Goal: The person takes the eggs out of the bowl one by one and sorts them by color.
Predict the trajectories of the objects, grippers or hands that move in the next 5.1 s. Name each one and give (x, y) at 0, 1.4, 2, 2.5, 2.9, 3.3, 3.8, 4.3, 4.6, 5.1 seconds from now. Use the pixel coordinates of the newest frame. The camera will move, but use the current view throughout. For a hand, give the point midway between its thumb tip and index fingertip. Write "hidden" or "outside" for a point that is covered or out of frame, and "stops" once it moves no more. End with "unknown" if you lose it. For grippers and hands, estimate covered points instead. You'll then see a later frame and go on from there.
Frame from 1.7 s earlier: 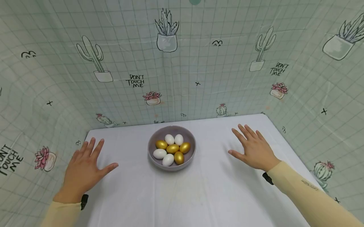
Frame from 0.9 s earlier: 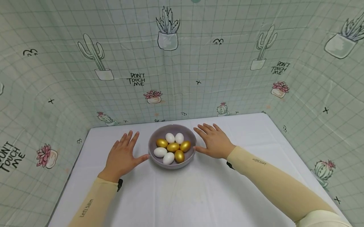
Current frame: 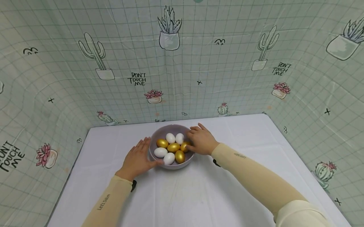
golden egg: (185, 147) (183, 148) (182, 138) (203, 126) (211, 131) (210, 135) stops
right hand: (187, 141) (188, 146) (186, 139) (205, 127) (213, 131) (212, 135) stops

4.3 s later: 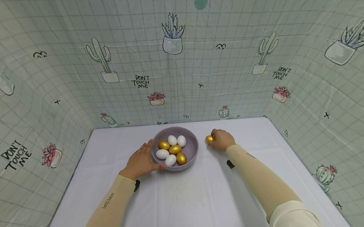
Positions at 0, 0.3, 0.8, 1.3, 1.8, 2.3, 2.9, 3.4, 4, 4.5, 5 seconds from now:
right hand: (211, 139) (210, 139) (212, 137) (208, 130) (194, 132) (183, 144) (182, 154) (182, 157) stops

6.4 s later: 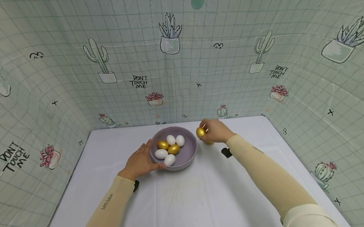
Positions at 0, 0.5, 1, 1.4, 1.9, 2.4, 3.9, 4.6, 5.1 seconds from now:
golden egg: (201, 132) (216, 130) (218, 132) (219, 134) (219, 135) stops
right hand: (201, 133) (216, 131) (219, 132) (220, 134) (220, 135) (220, 137) (220, 135) (212, 129) (198, 130)

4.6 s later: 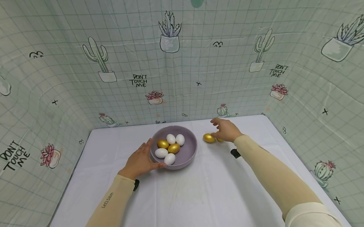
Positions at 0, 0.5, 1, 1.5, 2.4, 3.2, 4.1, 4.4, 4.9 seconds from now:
golden egg: (173, 148) (173, 148) (173, 148) (173, 148) (173, 150) (174, 151) (181, 138) (186, 134) (200, 129)
right hand: (212, 128) (198, 129) (183, 137) (177, 143) (176, 149) (175, 150) (182, 138) (188, 134) (201, 130)

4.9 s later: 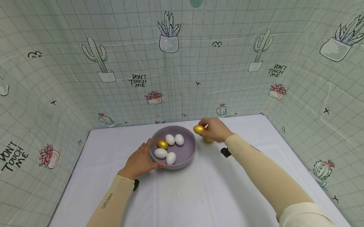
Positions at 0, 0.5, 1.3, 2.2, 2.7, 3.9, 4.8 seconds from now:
golden egg: (199, 129) (215, 127) (226, 129) (228, 133) stops
right hand: (201, 130) (216, 127) (228, 129) (230, 133) (230, 133) (223, 125) (191, 128)

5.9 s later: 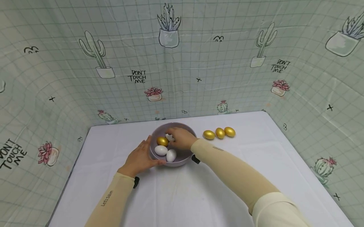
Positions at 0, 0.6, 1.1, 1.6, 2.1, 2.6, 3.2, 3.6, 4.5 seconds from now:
golden egg: (163, 141) (163, 141) (162, 142) (164, 146) (166, 148) (167, 148) (169, 146) (171, 142) (185, 134)
right hand: (168, 138) (165, 141) (165, 142) (166, 144) (167, 147) (168, 147) (169, 146) (171, 141) (185, 134)

